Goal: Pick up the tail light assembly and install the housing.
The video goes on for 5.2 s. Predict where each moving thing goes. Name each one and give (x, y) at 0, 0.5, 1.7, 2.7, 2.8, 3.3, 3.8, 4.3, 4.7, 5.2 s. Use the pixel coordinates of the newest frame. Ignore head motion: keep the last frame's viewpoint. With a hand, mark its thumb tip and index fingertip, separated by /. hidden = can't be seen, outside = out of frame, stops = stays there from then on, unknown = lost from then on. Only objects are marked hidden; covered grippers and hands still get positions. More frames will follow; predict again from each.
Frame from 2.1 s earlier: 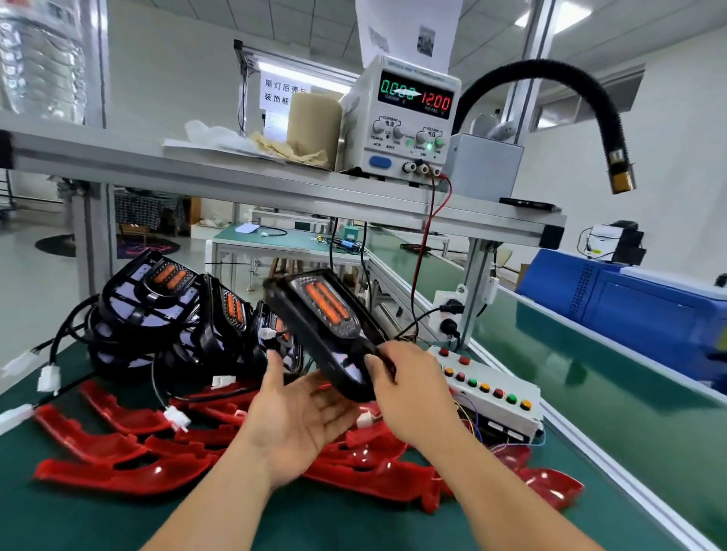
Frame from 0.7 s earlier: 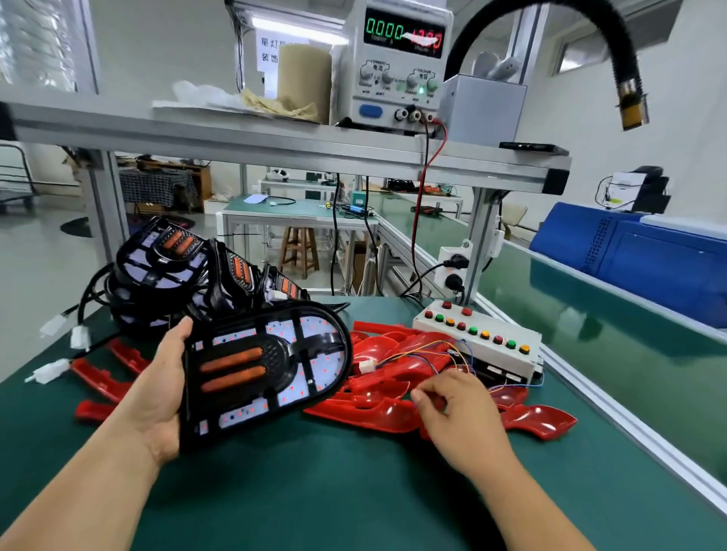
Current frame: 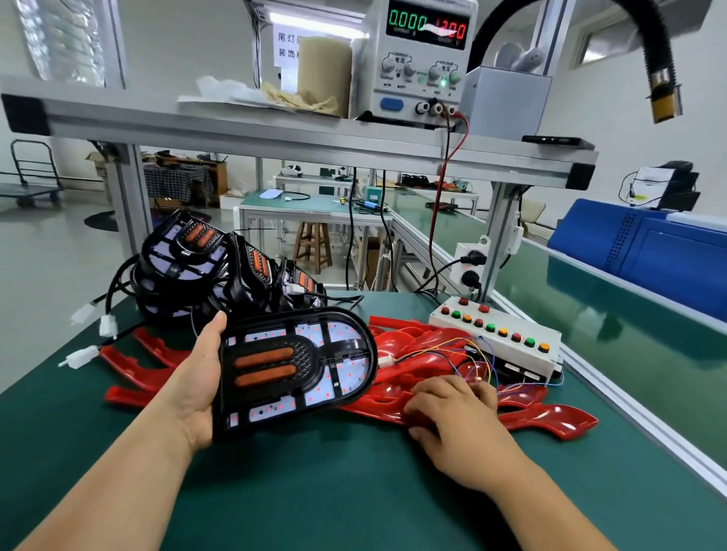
black tail light assembly with cable: (293, 369) (283, 352) (334, 385) (330, 379) (331, 379) (332, 375) (325, 377) stops
curved red housing piece: (437, 400) (433, 356) (347, 344) (338, 338) (339, 338) (341, 336) (334, 336) (333, 335) (333, 340) (330, 341)
left hand: (227, 309)/(285, 338) (253, 329)/(281, 337) (301, 323)/(334, 356) (286, 324)/(320, 344) (284, 324)/(318, 344) (288, 319)/(316, 333) (292, 309)/(293, 331) (281, 317)/(292, 332) (288, 325)/(301, 324) (302, 324)/(295, 324)
right hand: (405, 421)/(397, 400) (491, 342)/(470, 360) (398, 319)/(394, 354) (384, 336)/(365, 342) (383, 337)/(365, 340) (379, 342)/(370, 337) (372, 345)/(362, 342) (370, 347)/(363, 338) (370, 355)/(361, 342) (365, 356)/(361, 341)

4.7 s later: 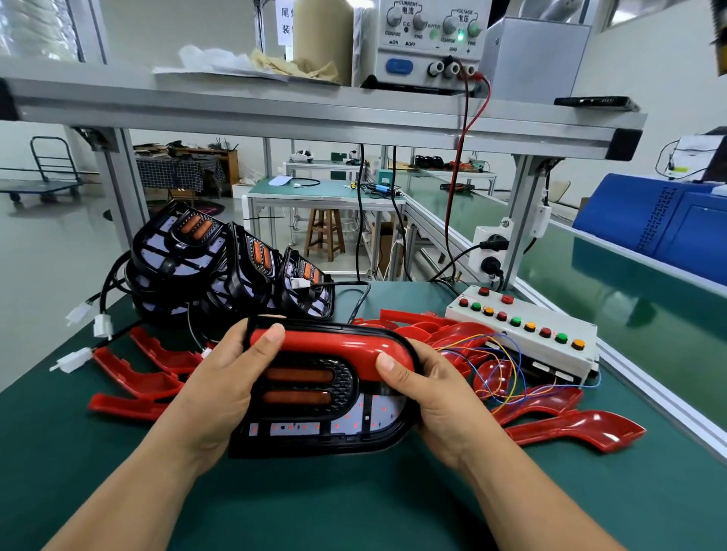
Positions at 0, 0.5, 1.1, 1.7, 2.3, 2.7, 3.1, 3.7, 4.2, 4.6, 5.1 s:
black tail light assembly with cable: (324, 389) (321, 390) (329, 392) (340, 382) (359, 357) (365, 347) (362, 347) (302, 309) (301, 307) (313, 312) (314, 315)
curved red housing piece: (335, 344) (331, 347) (337, 346) (348, 339) (375, 321) (383, 312) (376, 312) (302, 269) (300, 269) (312, 273) (312, 275)
curved red housing piece: (578, 429) (578, 429) (578, 429) (578, 429) (578, 429) (578, 429) (578, 429) (578, 429) (578, 429) (578, 429) (638, 480)
curved red housing piece: hidden hidden hidden hidden hidden hidden hidden (372, 397) (346, 414) (354, 416) (354, 416)
left hand: (281, 330)/(299, 326) (296, 330)/(292, 327) (298, 332)/(301, 329) (296, 321)/(307, 325) (91, 416)/(159, 373) (211, 437)/(216, 401) (297, 329)/(334, 345) (247, 317)/(277, 320) (243, 317)/(276, 320) (256, 319)/(287, 318) (270, 329)/(295, 326)
right hand: (377, 362)/(368, 344) (371, 364)/(368, 344) (378, 354)/(371, 342) (390, 353)/(377, 341) (403, 343)/(390, 337) (409, 335)/(393, 335) (414, 325)/(396, 326) (417, 404)/(410, 399) (375, 426)/(369, 404) (587, 376)/(594, 401) (624, 422)/(635, 442)

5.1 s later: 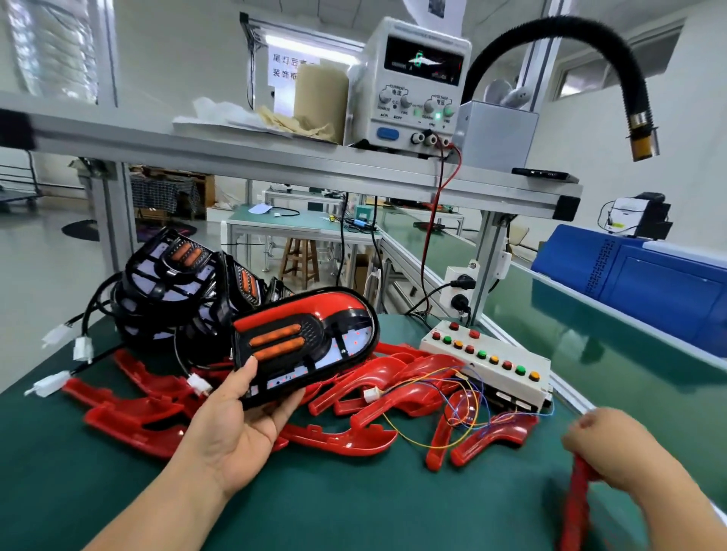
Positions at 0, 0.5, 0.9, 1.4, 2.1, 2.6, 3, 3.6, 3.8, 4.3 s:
black tail light assembly with cable: (304, 343) (312, 347) (323, 354) (324, 349) (325, 352) (328, 351) (325, 351) (332, 359) stops
curved red housing piece: (304, 307) (312, 309) (328, 318) (328, 313) (331, 317) (334, 317) (331, 317) (340, 323) stops
curved red housing piece: (579, 491) (352, 338) (341, 372) (338, 375) (336, 380) (339, 373) (336, 371) (344, 389) stops
left hand: (263, 356)/(285, 354) (278, 360)/(291, 346) (298, 354)/(292, 338) (305, 392)/(294, 338) (287, 379)/(293, 342) (298, 386)/(299, 347) (295, 386)/(295, 348) (311, 409)/(298, 345) (313, 398)/(299, 345) (312, 395)/(303, 341)
right hand: (572, 445)/(580, 462) (389, 332)/(397, 297) (372, 361)/(378, 326) (376, 358)/(369, 355) (375, 373)/(358, 368) (387, 366)/(357, 363) (376, 370)/(357, 368) (373, 365)/(354, 364) (376, 368)/(357, 362) (377, 369)/(363, 362)

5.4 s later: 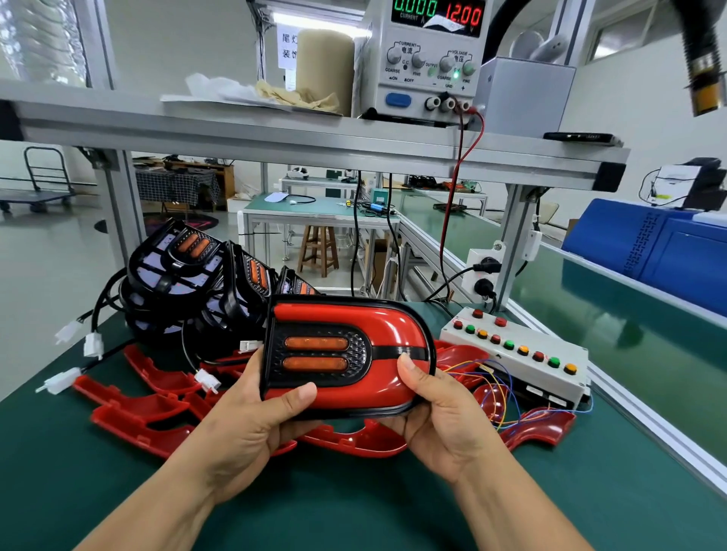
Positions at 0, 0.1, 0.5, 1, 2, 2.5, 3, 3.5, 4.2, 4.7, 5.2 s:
black tail light assembly with cable: (346, 357) (346, 356) (342, 359) (330, 363) (342, 351) (350, 349) (345, 345) (348, 344) (352, 373) (385, 497) (377, 507)
curved red housing piece: (354, 316) (354, 316) (350, 319) (339, 320) (356, 313) (362, 312) (360, 305) (362, 305) (359, 332) (387, 444) (381, 460)
curved red housing piece: (354, 393) (354, 392) (350, 392) (340, 399) (346, 388) (352, 387) (348, 384) (352, 381) (358, 417) outside outside
left hand: (314, 390)/(314, 343) (310, 389)/(313, 341) (321, 405)/(312, 348) (297, 413)/(303, 353) (298, 384)/(306, 343) (303, 382)/(310, 336) (299, 392)/(302, 341) (310, 383)/(312, 345) (266, 343)/(313, 358) (294, 465)/(293, 499) (290, 471)/(269, 510)
right hand: (391, 366)/(374, 359) (390, 365)/(372, 358) (378, 389)/(364, 367) (390, 371)/(369, 355) (378, 388)/(376, 343) (385, 374)/(379, 342) (396, 366)/(377, 342) (398, 360)/(379, 343) (439, 335)/(399, 357) (466, 438)/(435, 476) (457, 445)/(493, 491)

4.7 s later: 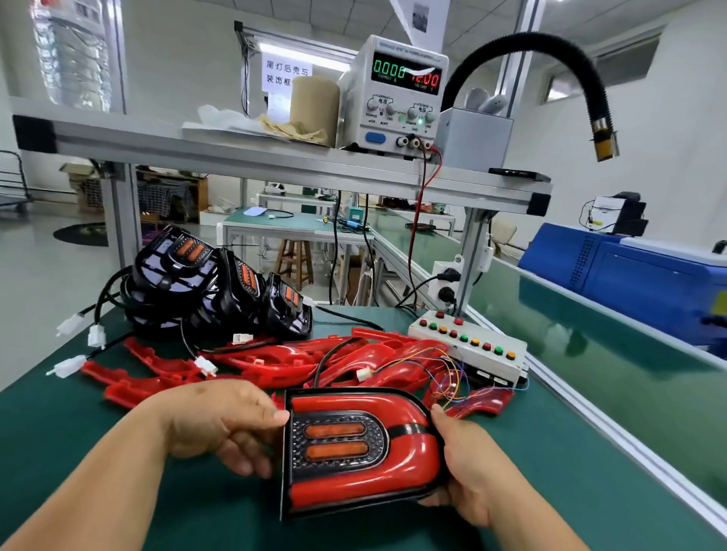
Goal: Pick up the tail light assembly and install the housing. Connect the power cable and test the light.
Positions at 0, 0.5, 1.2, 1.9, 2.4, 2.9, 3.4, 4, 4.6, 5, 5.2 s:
black tail light assembly with cable: (361, 449) (355, 456) (357, 469) stops
curved red housing piece: (363, 404) (359, 417) (363, 424) stops
curved red housing piece: (373, 479) (364, 477) (375, 506) stops
white test connector with coloured wires: (365, 374) (365, 374) (361, 374) (371, 351) (370, 351) (355, 376) (356, 382) (355, 377) (368, 346) (362, 361) (358, 365)
left hand: (291, 417)/(289, 445) (288, 422)/(270, 455) (348, 343)/(345, 341) (357, 278)/(368, 285) (301, 286)/(287, 319) (251, 215)/(268, 180) (304, 329)/(317, 319) (316, 325)/(340, 320) (342, 328)/(343, 325) (314, 344)/(311, 364) (333, 351)/(333, 371)
right hand: (426, 401)/(401, 432) (419, 409)/(445, 439) (379, 362)/(372, 362) (390, 353)/(386, 352) (389, 359)/(386, 357) (376, 374)/(374, 376) (376, 375)/(372, 375) (377, 371)/(370, 372) (387, 353)/(381, 352) (373, 362)/(370, 361) (370, 366)/(366, 366)

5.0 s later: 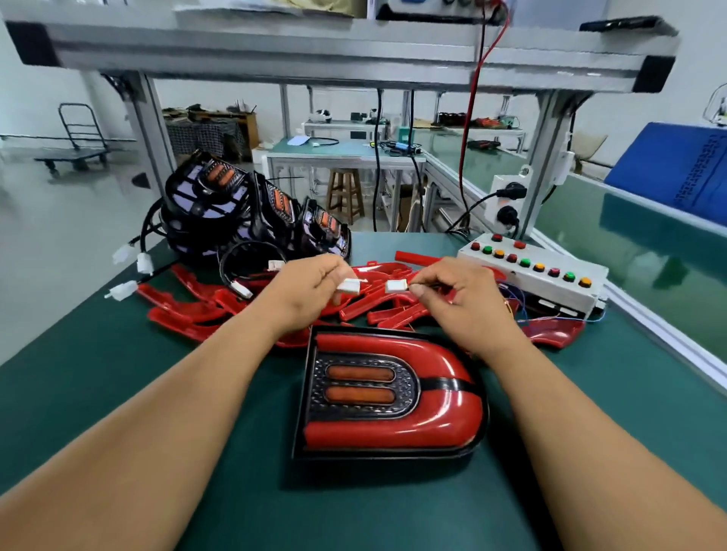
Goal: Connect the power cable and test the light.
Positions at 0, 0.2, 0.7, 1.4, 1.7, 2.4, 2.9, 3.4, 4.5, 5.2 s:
black tail light assembly with cable: (389, 393) (389, 393) (389, 393) (389, 393) (389, 393) (394, 382) (381, 335) (384, 332) stops
curved red housing piece: (394, 348) (394, 348) (394, 348) (394, 348) (394, 348) (415, 340) (388, 300) stops
curved red housing piece: (400, 429) (400, 429) (400, 429) (400, 429) (400, 429) (411, 416) (392, 363) (393, 359) stops
white test connector with coloured wires: (396, 286) (393, 291) (391, 292) (390, 295) (387, 295) (401, 290) (417, 289) (419, 279) stops
left hand: (344, 268)/(342, 289) (365, 276)/(366, 297) (380, 276)/(378, 292) (386, 277)/(382, 295) (381, 277)/(381, 293) (347, 457)/(400, 300) (326, 410)/(331, 261) (329, 392)/(326, 261) stops
right hand: (409, 287)/(406, 286) (407, 291)/(402, 291) (400, 292)/(405, 294) (398, 296)/(403, 300) (395, 295)/(401, 300) (412, 290)/(413, 297) (434, 294)/(424, 289) (420, 279)/(463, 268) (417, 276)/(465, 258) (419, 274)/(460, 252)

